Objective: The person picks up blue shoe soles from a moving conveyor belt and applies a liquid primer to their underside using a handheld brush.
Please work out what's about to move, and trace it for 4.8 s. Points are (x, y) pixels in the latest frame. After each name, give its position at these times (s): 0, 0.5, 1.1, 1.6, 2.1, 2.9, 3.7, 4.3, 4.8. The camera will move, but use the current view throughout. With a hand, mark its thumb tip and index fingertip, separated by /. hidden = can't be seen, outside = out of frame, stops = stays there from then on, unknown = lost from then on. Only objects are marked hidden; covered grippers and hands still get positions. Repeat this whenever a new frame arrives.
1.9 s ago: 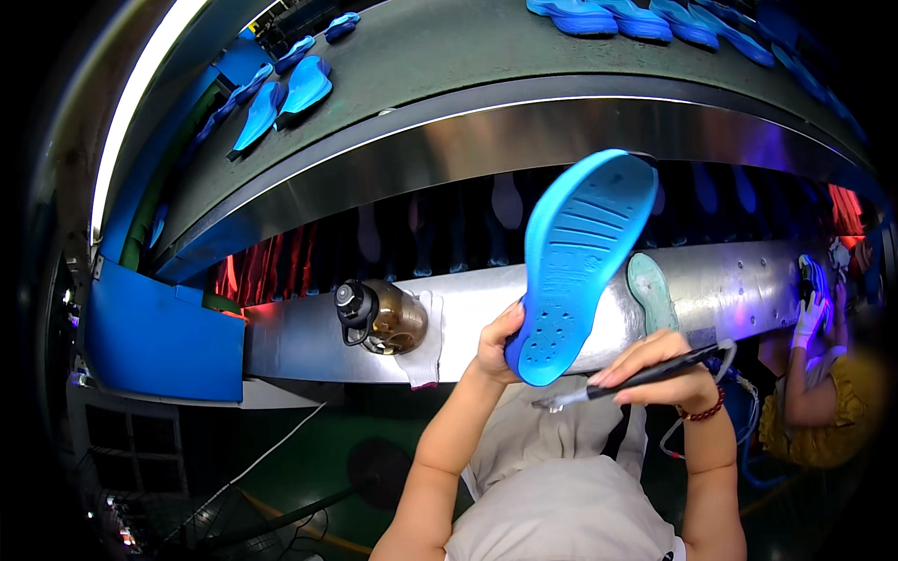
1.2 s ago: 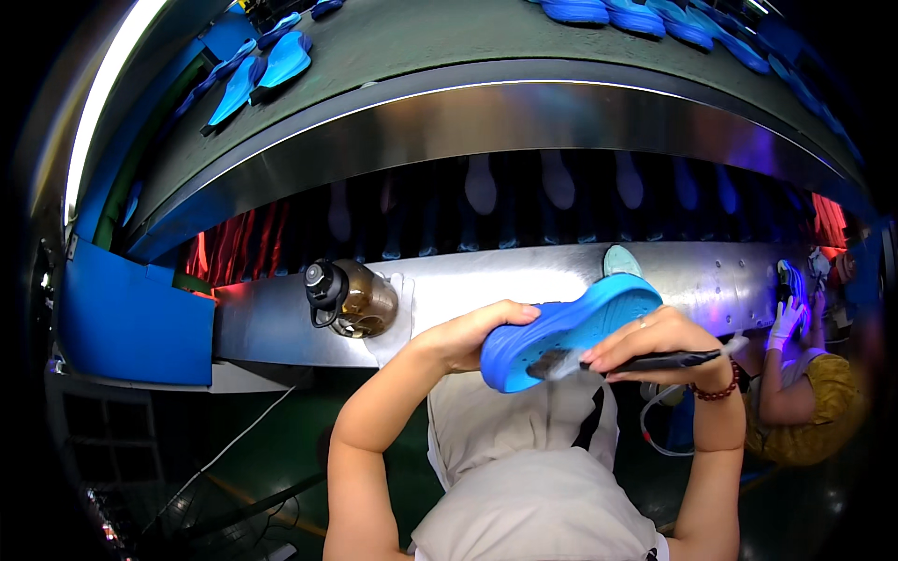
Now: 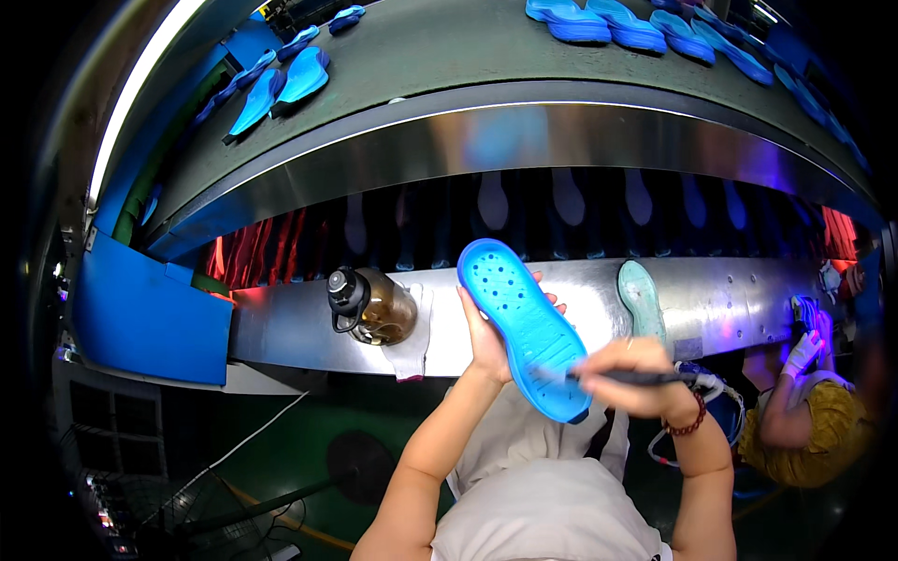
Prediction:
black-handled primer brush: (615, 376) (604, 398) (614, 387) (609, 342) (602, 347) (591, 374) (609, 371) (655, 339) (646, 265)
blue shoe sole: (523, 330) (512, 315) (512, 306) (520, 300) (533, 295) (532, 253) (588, 281) (588, 314) (577, 300)
left hand: (455, 291)/(538, 277) (433, 282)/(523, 256) (438, 267)/(527, 251) (477, 261)/(521, 245) (483, 276)/(518, 246) (461, 277)/(529, 256) (524, 252)/(576, 270) (557, 269)/(583, 298) (531, 284)/(570, 293)
right hand: (586, 393)/(582, 379) (584, 400)/(576, 387) (602, 389)/(595, 373) (612, 339)/(607, 333) (610, 343)/(603, 338) (576, 379)/(573, 362) (593, 404)/(585, 389) (651, 353)/(637, 342) (632, 269)/(632, 265)

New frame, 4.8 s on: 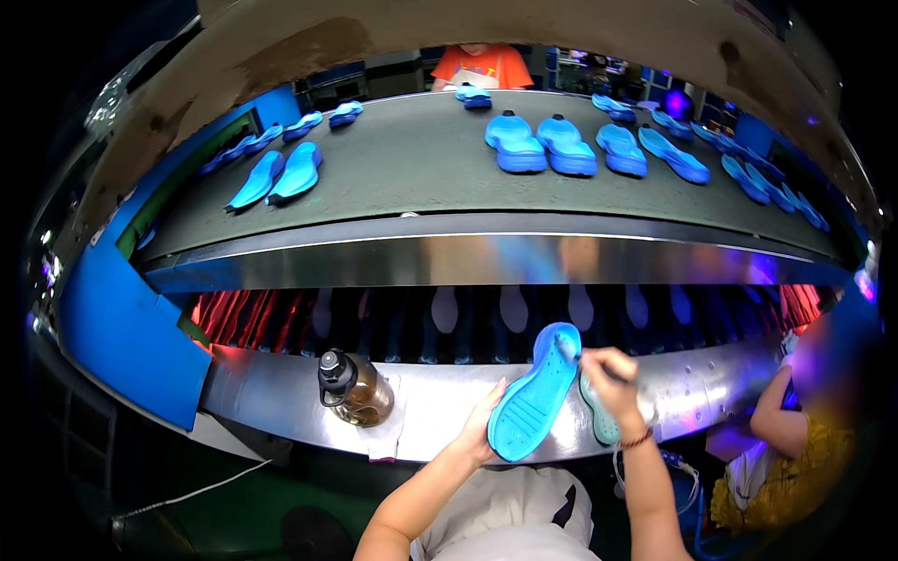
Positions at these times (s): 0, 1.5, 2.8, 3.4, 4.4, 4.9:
black-handled primer brush: (596, 362) (605, 389) (606, 392) (633, 380) (644, 385) (594, 396)
blue shoe sole: (536, 393) (396, 162) stops
blue shoe sole: (515, 142) (514, 142) (578, 162) (535, 346) (516, 460) (552, 393)
left hand: (496, 380)/(530, 388) (504, 162)/(507, 142) (556, 167)/(566, 148) (525, 375)/(537, 344) (495, 455)/(532, 461) (494, 385)/(557, 379)
right hand: (584, 366)/(584, 363) (619, 383)/(612, 384) (616, 383)/(609, 387) (648, 376)/(642, 377) (657, 382)/(650, 380) (596, 398)/(593, 385)

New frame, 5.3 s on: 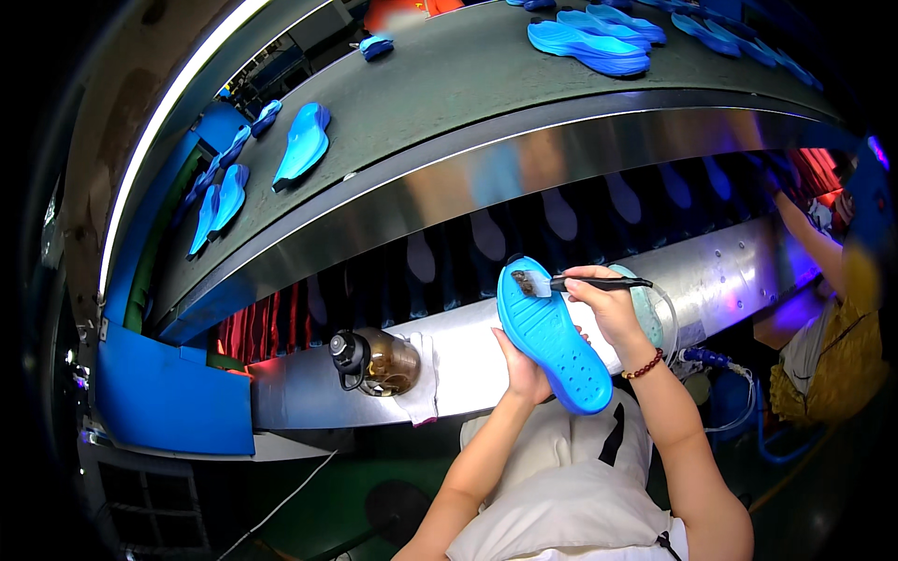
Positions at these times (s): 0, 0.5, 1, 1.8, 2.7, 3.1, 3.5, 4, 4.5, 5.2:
black-handled primer brush: (578, 283) (596, 345) (595, 355) (606, 360) (645, 365) (640, 365) (645, 372) (593, 379) (622, 352) (615, 359)
blue shoe sole: (553, 335) (530, 336) (537, 331) (487, 298) (601, 337) (577, 342) (539, 343) (523, 332) (513, 323) (532, 264)
left hand: (492, 329)/(559, 308) (467, 329)/(538, 311) (467, 319)/(543, 297) (416, 314)/(493, 263) (563, 339)/(585, 341) (532, 335)/(559, 331) (456, 324)/(508, 324) (468, 318)/(524, 296) (445, 311)/(504, 278) (495, 306)/(534, 277)
right hand: (570, 286)/(566, 276) (575, 361)/(570, 349) (581, 366)/(573, 350) (599, 371)/(592, 354) (630, 399)/(618, 388) (632, 378)/(621, 368) (630, 390)/(622, 375) (579, 380)/(578, 372) (601, 381)/(595, 370) (605, 362)/(599, 349)

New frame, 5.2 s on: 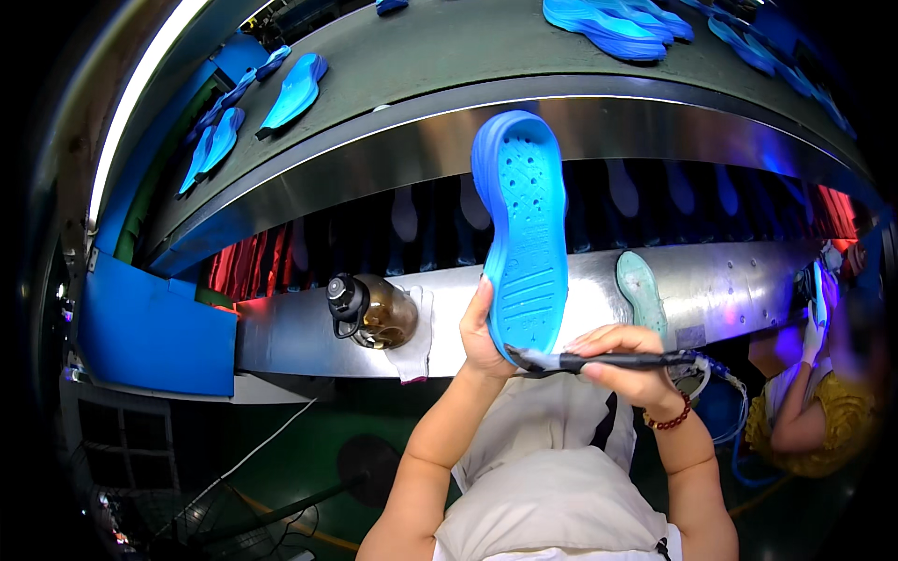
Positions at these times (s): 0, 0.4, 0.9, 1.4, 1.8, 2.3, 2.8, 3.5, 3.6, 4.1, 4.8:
black-handled primer brush: (596, 360) (610, 348) (621, 368) (643, 330) (611, 315) (603, 280) (636, 236) (654, 265) (652, 272) (686, 272) (675, 274)
blue shoe sole: (525, 238) (546, 235) (604, 302) (581, 324) (590, 294) (581, 284) (583, 274) (529, 266) (531, 266) (502, 221) (374, 62)
left hand: (475, 278)/(525, 252) (492, 264)/(539, 248) (557, 284)/(583, 290) (554, 302)/(569, 313) (555, 287)/(574, 287) (558, 281)/(572, 279) (558, 274)/(576, 274) (482, 277)/(526, 266) (484, 278)/(529, 268) (416, 248)/(480, 218) (489, 36)/(456, 22)
right hand: (585, 361)/(580, 346) (596, 354)/(591, 338) (611, 383)/(602, 371) (636, 360)/(623, 346) (602, 318)/(602, 318) (588, 267)/(597, 289) (629, 222)/(626, 232) (686, 255)/(668, 256) (682, 262)/(664, 264) (710, 267)/(696, 265) (689, 266)/(677, 266)

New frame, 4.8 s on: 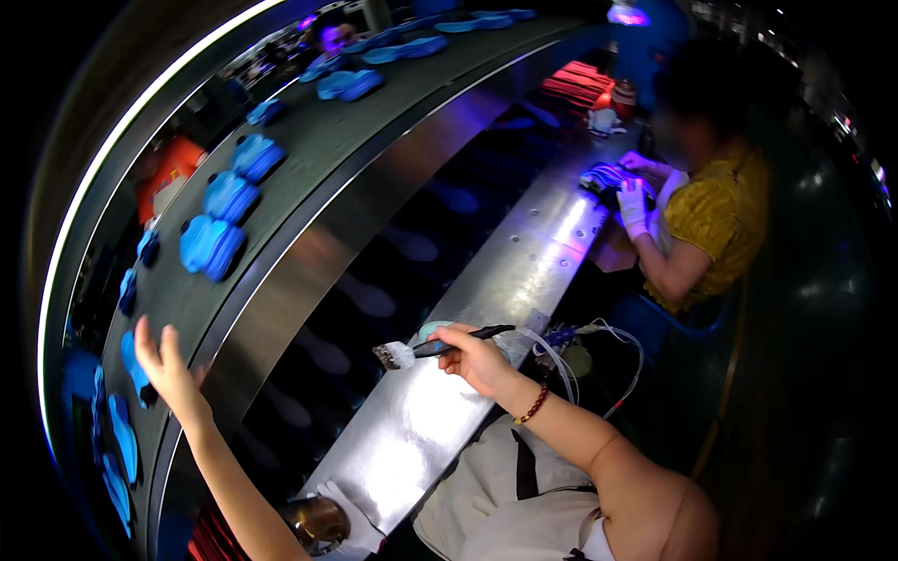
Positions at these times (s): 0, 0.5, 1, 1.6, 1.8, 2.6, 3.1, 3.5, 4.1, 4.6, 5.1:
black-handled primer brush: (438, 345) (447, 351) (459, 339) (394, 400) (388, 429) (405, 432) (434, 454) (444, 458) (448, 461) (460, 456) (444, 436)
blue shoe sole: (210, 245) (210, 259) (276, 428) (401, 445) (402, 435) (390, 456) (352, 459) (321, 463) (365, 424) (417, 455) (388, 459)
left hand: (163, 326)/(147, 319) (211, 285)/(196, 287) (286, 500)/(296, 450) (359, 463)/(398, 416) (361, 457)/(392, 412) (344, 468)/(380, 425) (316, 484)/(355, 429) (294, 496)/(319, 435) (352, 471)/(369, 431) (391, 468)/(412, 438) (338, 482)/(372, 455)
right hand: (443, 327)/(435, 337) (441, 340)/(431, 344) (458, 348)/(448, 333) (388, 402)/(382, 395) (382, 437)/(373, 427) (408, 453)/(395, 448) (434, 473)/(417, 471) (446, 469)/(430, 467) (451, 479)/(432, 479) (465, 466)/(447, 473) (453, 445)/(434, 442)

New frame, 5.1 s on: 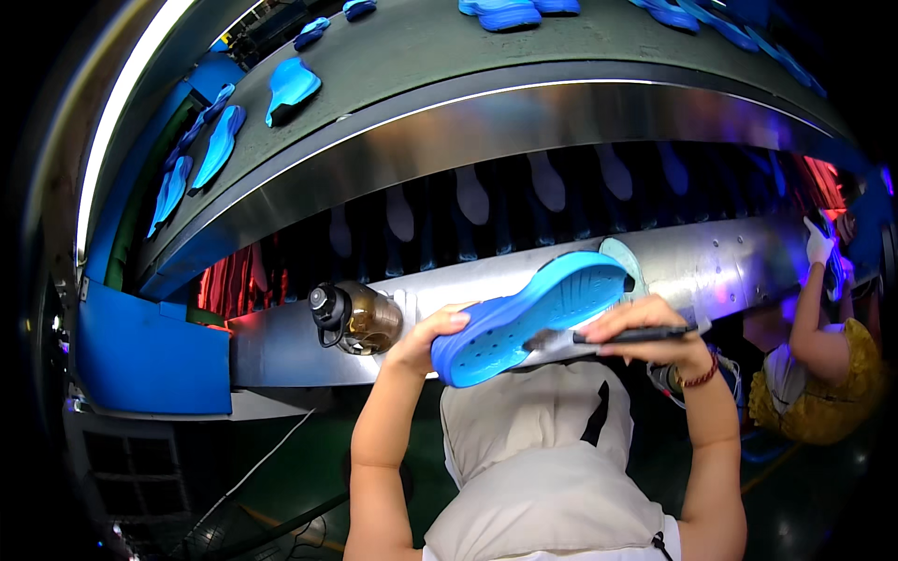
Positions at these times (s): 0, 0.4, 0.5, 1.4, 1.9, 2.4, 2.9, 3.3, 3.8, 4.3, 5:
black-handled primer brush: (610, 337) (587, 311) (571, 337) (587, 328) (576, 347) (581, 342) (616, 355) (626, 327) (599, 299) (584, 286) (641, 275)
blue shoe sole: (530, 318) (518, 328) (518, 323) (468, 276) (503, 248) (512, 234) (577, 320) (562, 319) (547, 277) (534, 280) (355, 50)
left hand: (455, 304)/(502, 305) (458, 285)/(528, 275) (458, 286)/(527, 275) (397, 257)/(474, 222) (453, 288)/(505, 254) (456, 269)/(515, 247) (544, 302)/(565, 309) (537, 307)/(550, 308) (500, 282)/(537, 276) (499, 282)/(529, 278) (335, 72)/(386, 62)
right hand: (607, 352)/(597, 335) (572, 324)/(568, 311) (562, 345)/(559, 333) (585, 341)/(573, 324) (568, 363)/(560, 344) (571, 363)/(563, 347) (601, 375)/(588, 369) (623, 344)/(608, 332) (588, 300)/(584, 293) (577, 285)/(576, 276) (659, 271)/(644, 264)

